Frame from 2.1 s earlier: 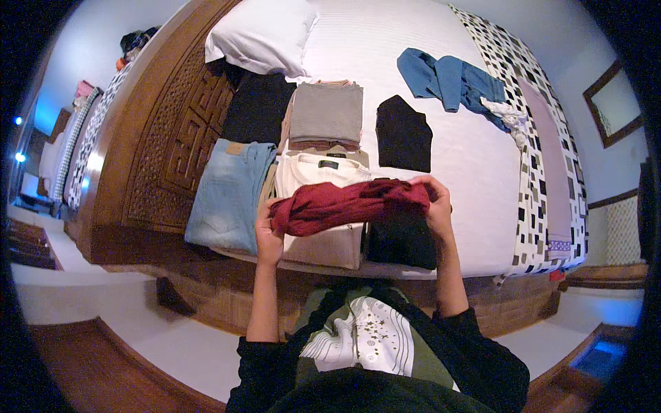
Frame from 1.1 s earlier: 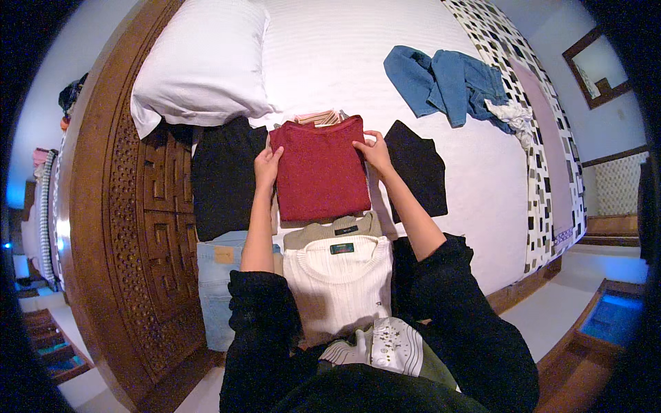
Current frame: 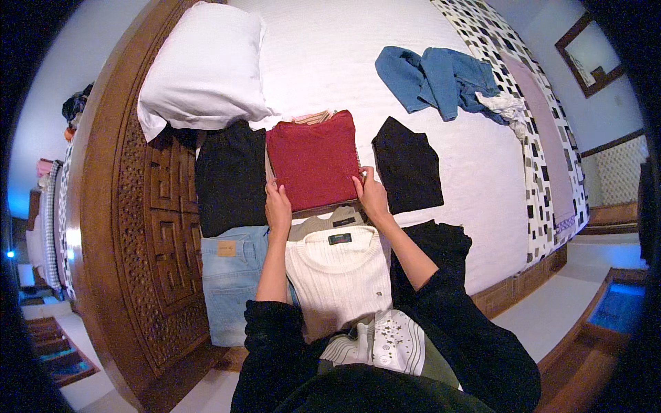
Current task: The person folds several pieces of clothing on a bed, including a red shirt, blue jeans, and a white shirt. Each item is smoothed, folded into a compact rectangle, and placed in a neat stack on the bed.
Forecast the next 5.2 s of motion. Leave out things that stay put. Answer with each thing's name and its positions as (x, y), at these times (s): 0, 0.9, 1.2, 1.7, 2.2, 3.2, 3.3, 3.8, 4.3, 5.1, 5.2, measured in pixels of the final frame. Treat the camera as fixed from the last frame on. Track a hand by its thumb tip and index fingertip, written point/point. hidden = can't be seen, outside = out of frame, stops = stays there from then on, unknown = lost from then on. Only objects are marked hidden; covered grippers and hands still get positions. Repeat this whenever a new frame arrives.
crumpled white shirt: (505, 108) (505, 108) (505, 108) (505, 108) (505, 108) (527, 121) (540, 130) (567, 185) (600, 227) (587, 176) (559, 170)
left hand: (280, 186)/(273, 179) (411, 322)/(414, 317) (423, 327)/(422, 321) (490, 292)/(491, 289) (508, 231)/(507, 225) (517, 166)/(510, 149) (522, 163)/(519, 146) (529, 222)/(534, 206) (524, 211)/(524, 208) (541, 165)/(537, 147) (533, 192)/(526, 178)
right hand: (354, 178)/(365, 170) (433, 294)/(433, 288) (448, 318)/(448, 311) (496, 294)/(494, 288) (523, 236)/(520, 231) (520, 147)/(517, 142) (529, 166)/(524, 161) (571, 220)/(565, 219) (626, 225)/(622, 220) (604, 162)/(602, 153) (567, 161)/(564, 153)

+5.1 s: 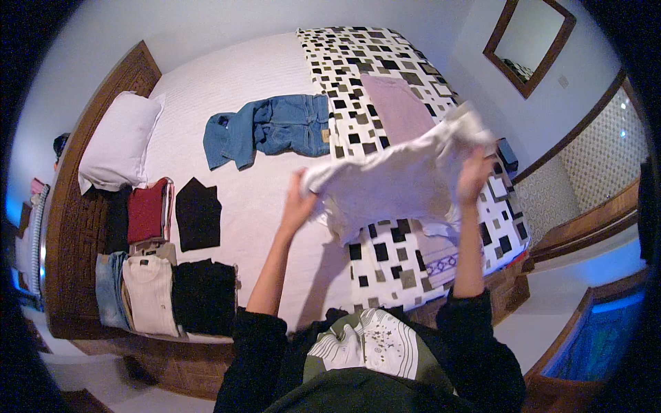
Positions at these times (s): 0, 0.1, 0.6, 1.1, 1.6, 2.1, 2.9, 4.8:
blue jeans: (264, 128) (264, 128) (270, 131) (280, 139) (308, 200) (350, 236) (359, 183) (365, 186)
crumpled white shirt: (390, 184) (372, 191) (377, 197) (350, 228) stops
left hand: (315, 192)/(309, 172) (338, 228)/(339, 212) (322, 161)/(323, 153) (303, 172)/(300, 165) (299, 264)/(296, 255) (360, 239)/(367, 218) (348, 237)/(340, 223) (327, 195)/(320, 191)
right hand: (472, 150)/(469, 138) (407, 174)/(410, 165) (365, 190)/(370, 186) (345, 174)/(358, 148) (387, 209)/(378, 205) (384, 230)/(378, 215) (425, 123)/(427, 110) (534, 133)/(533, 137)

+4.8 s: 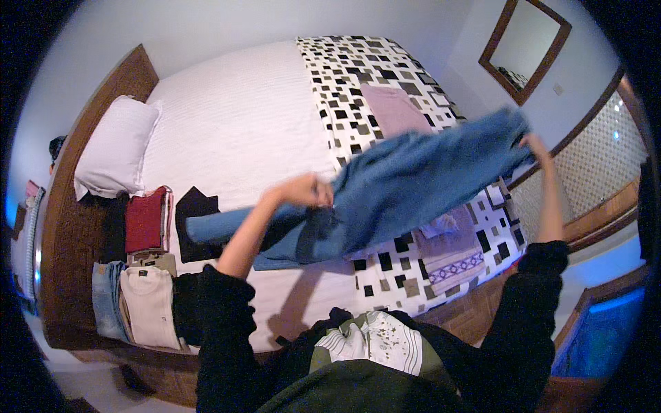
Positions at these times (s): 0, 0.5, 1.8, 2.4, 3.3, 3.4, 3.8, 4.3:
blue jeans: (377, 196) (368, 222) (368, 204) (361, 192) (368, 207) (365, 204) (369, 187) (371, 186)
left hand: (339, 205)/(332, 200) (323, 235)/(319, 216) (262, 168)/(257, 164) (254, 185)/(255, 178) (268, 205)/(267, 199) (272, 201)/(270, 198) (247, 189)/(252, 179) (235, 159)/(238, 150)
right hand: (539, 143)/(537, 147) (388, 223)/(383, 211) (419, 184)/(424, 176) (446, 184)/(453, 182) (421, 189)/(427, 182) (424, 190)/(431, 187) (469, 194)/(472, 189) (487, 185)/(486, 177)

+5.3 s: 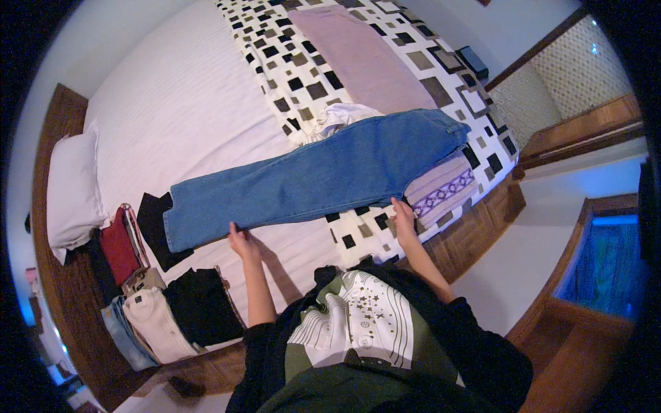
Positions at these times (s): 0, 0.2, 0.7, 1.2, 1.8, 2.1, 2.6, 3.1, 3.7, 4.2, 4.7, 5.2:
blue jeans: (325, 178) (327, 180) (313, 183) (310, 193) (306, 198) (308, 202) (311, 192) (308, 194) (323, 190) (327, 186) (323, 190) (310, 191)
left hand: (231, 224)/(233, 225) (212, 224)/(215, 227) (239, 203)/(227, 185) (232, 212)/(234, 199) (175, 324)/(172, 317) (153, 302)/(148, 296) (175, 202)/(173, 195) (182, 205)/(181, 202) (165, 222)/(161, 229) (274, 205)/(264, 187) (212, 240)/(193, 236) (197, 258)/(203, 256)
right hand: (391, 200)/(391, 204) (395, 198)/(403, 200) (320, 158)/(322, 143) (349, 161)/(353, 152) (438, 162)/(429, 148) (462, 162)/(454, 152) (443, 136)/(439, 126) (449, 145)/(450, 139) (462, 123)/(465, 115) (330, 188)/(321, 169) (411, 143)/(416, 124) (399, 189)/(399, 168)

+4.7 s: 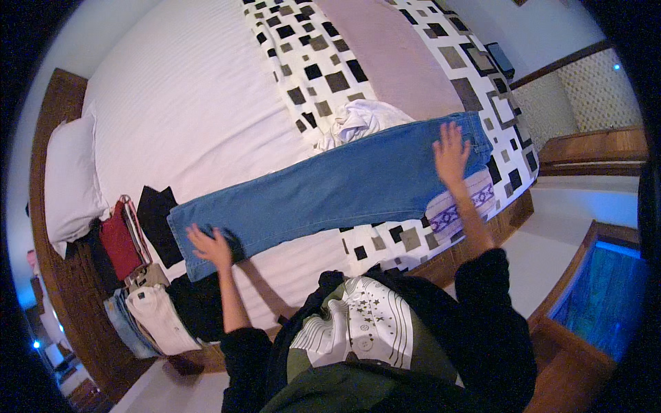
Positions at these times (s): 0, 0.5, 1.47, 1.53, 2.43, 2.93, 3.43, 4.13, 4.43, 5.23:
blue jeans: (336, 188) (322, 189) (316, 192) (315, 194) (318, 186) (326, 180) (340, 174) (379, 162) stops
left hand: (217, 233)/(197, 229) (201, 252)/(207, 248) (185, 220)/(170, 216) (183, 216)/(173, 212) (222, 244)/(215, 250) (205, 239)/(211, 247) (196, 227)/(204, 225) (388, 222)/(390, 192) (341, 220)/(326, 192) (321, 219)/(326, 192)
right hand: (432, 148)/(439, 129) (413, 194)/(416, 173) (306, 174)/(303, 157) (302, 170)/(302, 156) (312, 249)/(299, 234) (318, 246)/(306, 232) (375, 243)/(369, 230) (440, 150)/(426, 151) (425, 151)/(428, 139) (437, 148)/(436, 141)

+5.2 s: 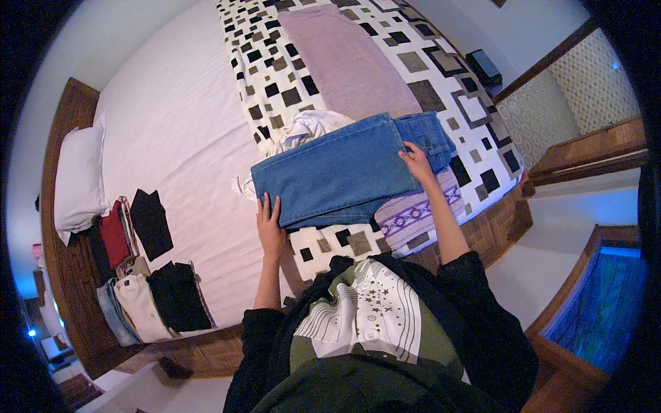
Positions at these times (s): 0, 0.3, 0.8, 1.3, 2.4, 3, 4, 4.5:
blue jeans: (343, 171) (341, 173) (322, 177) (332, 178) (340, 175) (318, 177) (287, 191) (276, 200)
left hand: (278, 223)/(280, 197) (273, 224)/(271, 200) (233, 224)/(226, 216) (245, 231)/(238, 215) (317, 225)/(310, 190) (306, 194)/(311, 181) (267, 223)/(266, 230) (250, 211)/(246, 208)
right hand: (398, 153)/(400, 147) (374, 136)/(380, 123) (216, 160)/(216, 139) (340, 171)/(349, 162) (441, 150)/(455, 151) (354, 141)/(373, 122) (312, 162)/(312, 138) (303, 176)/(308, 165)

